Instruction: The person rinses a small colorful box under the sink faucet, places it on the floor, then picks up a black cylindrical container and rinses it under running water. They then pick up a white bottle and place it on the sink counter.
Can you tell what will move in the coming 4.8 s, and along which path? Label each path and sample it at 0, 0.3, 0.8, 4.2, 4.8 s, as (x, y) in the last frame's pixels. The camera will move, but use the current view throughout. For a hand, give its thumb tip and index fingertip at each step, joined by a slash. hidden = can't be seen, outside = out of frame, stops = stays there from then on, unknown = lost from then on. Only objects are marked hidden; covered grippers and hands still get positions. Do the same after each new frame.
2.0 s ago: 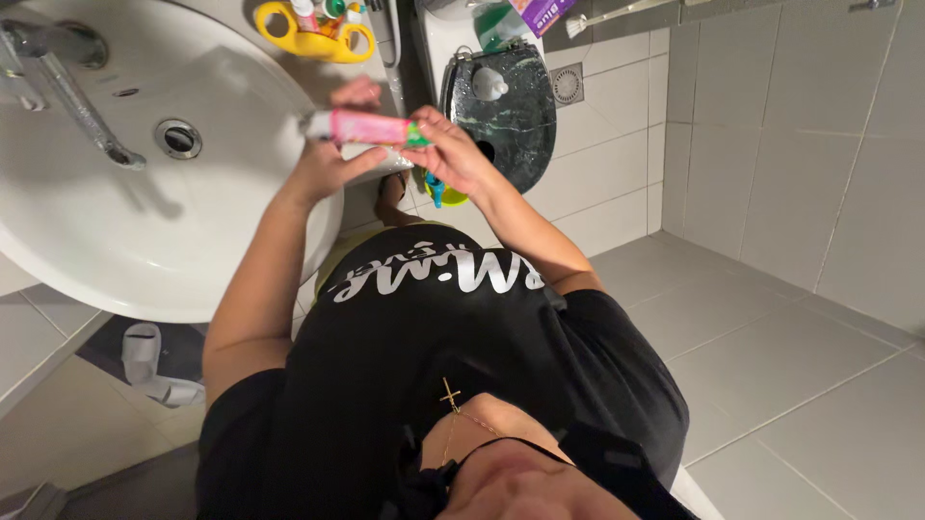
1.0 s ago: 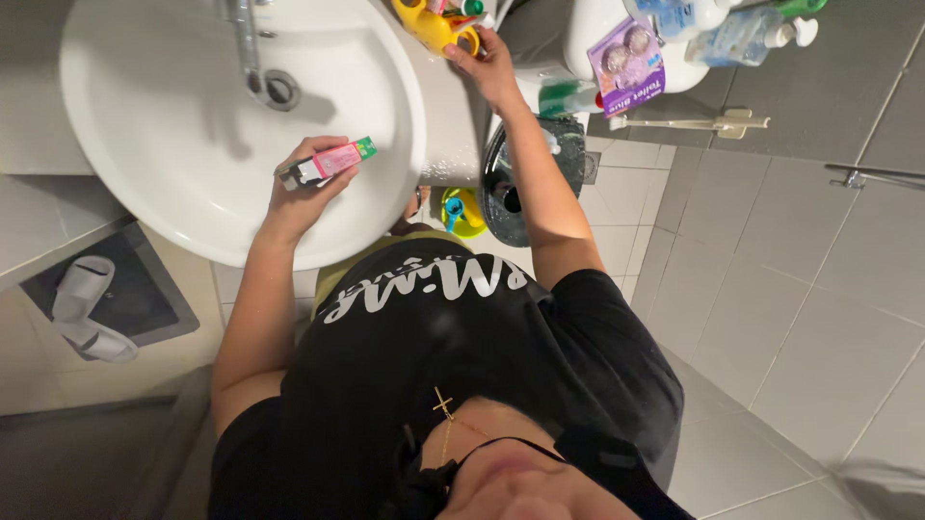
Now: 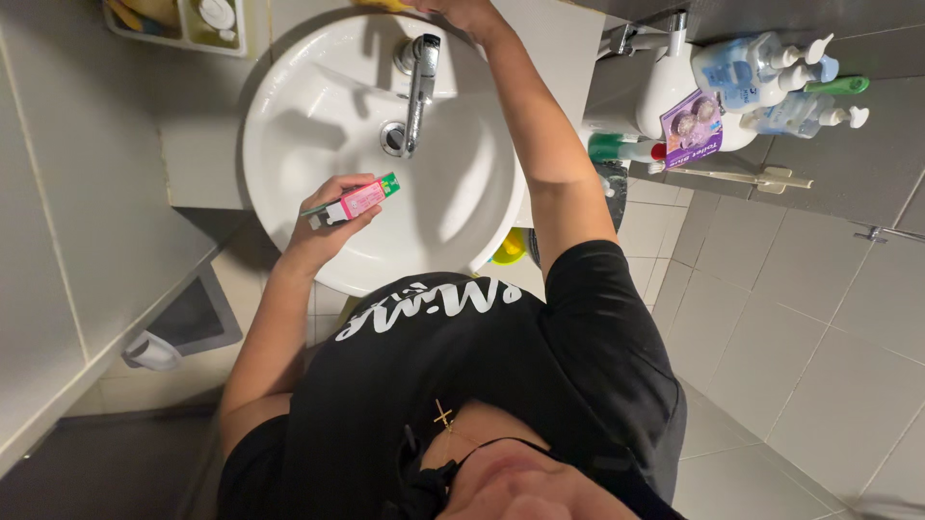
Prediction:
pink and green toothpaste box: (358, 199) (355, 195) (360, 183) (431, 167) (432, 166)
yellow toothbrush holder: (384, 3) (349, 5) (351, 16) (359, 23) (359, 23)
left hand: (379, 211)/(370, 182) (377, 207)/(367, 179) (380, 195)/(369, 175) outside (292, 2)/outside
right hand: (419, 9)/(428, 17) (382, 7)/(390, 13) (417, 22)/(446, 20) (428, 156)/(428, 141) (428, 155)/(428, 137)

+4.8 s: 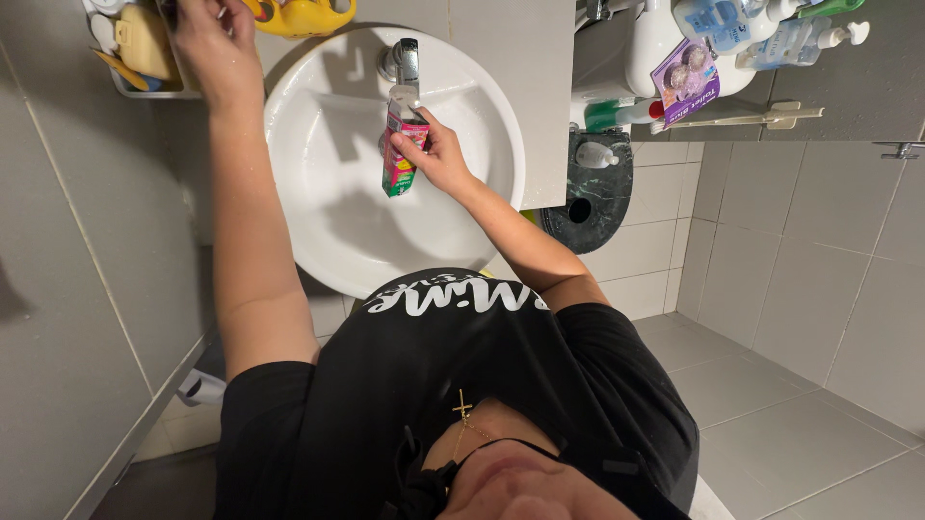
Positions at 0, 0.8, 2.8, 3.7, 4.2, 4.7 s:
pink and green toothpaste box: (402, 150) (403, 152) (401, 157) (403, 160) (404, 160) (419, 171)
left hand: (234, 7)/outside outside outside unknown
right hand: (395, 139)/(393, 121) (394, 139)/(394, 121) (391, 137)/(391, 121) (391, 139)/(391, 124) (393, 138)/(392, 122) (410, 160)/(413, 148)

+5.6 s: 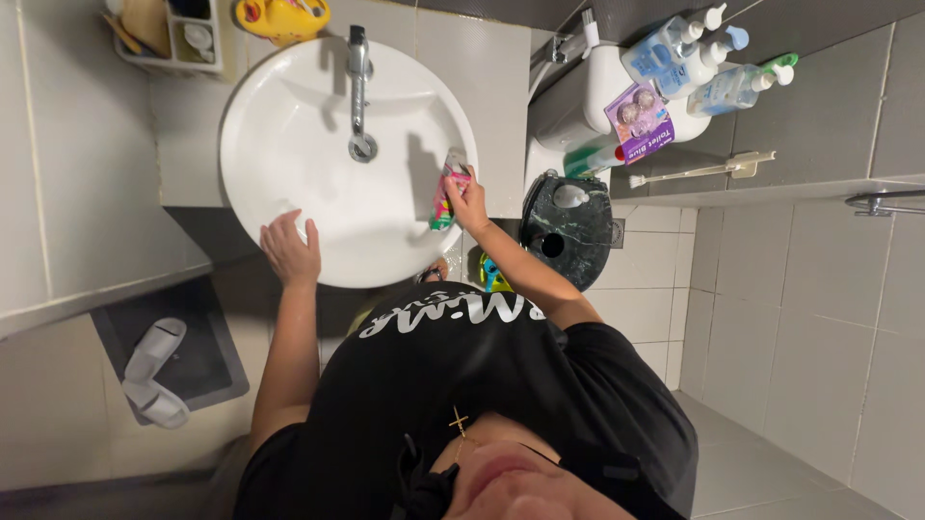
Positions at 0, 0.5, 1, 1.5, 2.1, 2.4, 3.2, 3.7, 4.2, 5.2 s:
left hand: (309, 224)/(296, 213) (309, 224)/(303, 220) (305, 224)/(305, 224) (302, 224)/(303, 230) (302, 224)/(304, 227) (302, 223)/(303, 226) (301, 222)/(302, 226) (300, 222)/(302, 230) stops

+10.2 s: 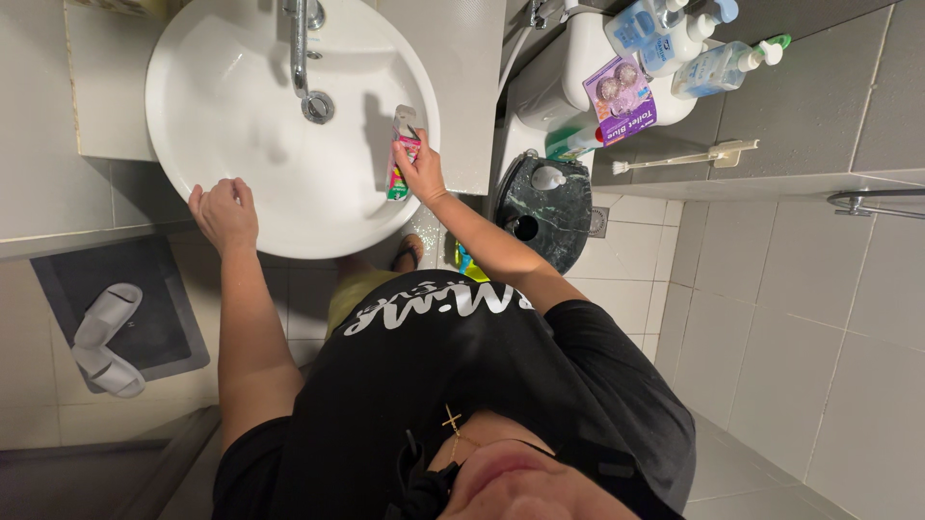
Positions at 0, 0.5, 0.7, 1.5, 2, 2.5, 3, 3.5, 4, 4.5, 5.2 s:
pink and green toothpaste box: (402, 162) (409, 164) (407, 171) (366, 205) (370, 199) (366, 206) (482, 241) (510, 293) (508, 286) (491, 267) (491, 267)
left hand: (237, 182)/(240, 197) (246, 187)/(247, 188) (291, 202)/(282, 187) (357, 217)/(353, 217) (348, 226)/(356, 208) (344, 218)/(349, 212) (366, 220)/(374, 192) (412, 234)/(419, 214) (443, 245)/(447, 224) (450, 255)/(455, 232) (452, 252)/(455, 231)
right hand: (396, 144)/(406, 133) (407, 144)/(414, 136) (411, 152)/(412, 148) (363, 211)/(362, 205) (372, 200)/(376, 188) (401, 202)/(408, 190) (508, 255)/(519, 245) (520, 296)/(530, 295) (515, 282)/(524, 285) (499, 276)/(511, 276) (505, 270)/(507, 266)

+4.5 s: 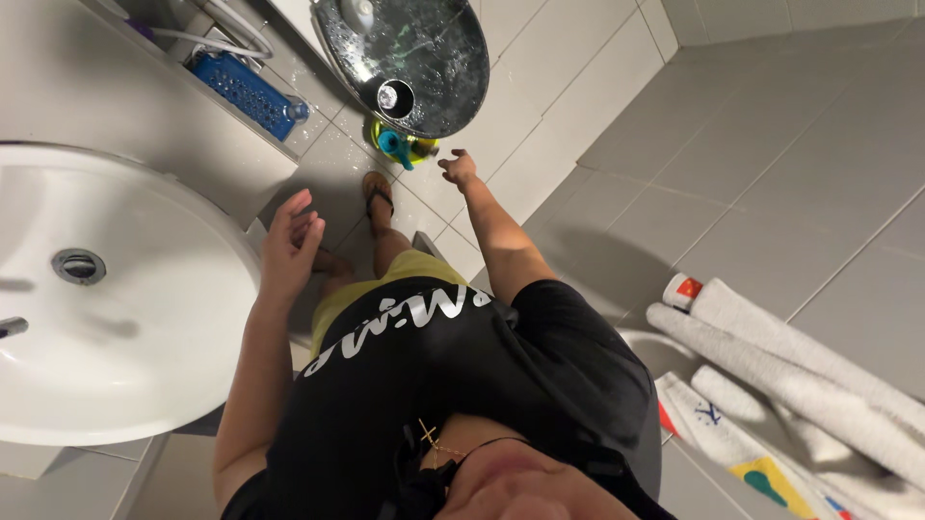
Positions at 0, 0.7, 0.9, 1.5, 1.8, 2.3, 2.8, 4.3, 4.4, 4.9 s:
left hand: (319, 224)/(305, 194) (317, 221)/(302, 194) (292, 229)/(275, 207) (242, 284)/(217, 268) (238, 296)/(210, 279) (201, 303)/(175, 289) (221, 274)/(202, 254) (120, 222)/(103, 205) (117, 218)/(102, 200) (133, 187)/(125, 167)
right hand: (433, 158)/(449, 144) (431, 151)/(433, 142) (421, 126)/(418, 119) (257, 191)/(247, 172) (220, 222)/(202, 199) (238, 220)/(224, 205) (308, 197)/(301, 183) (136, 161)/(105, 152) (133, 157)/(103, 149) (156, 133)/(128, 122)

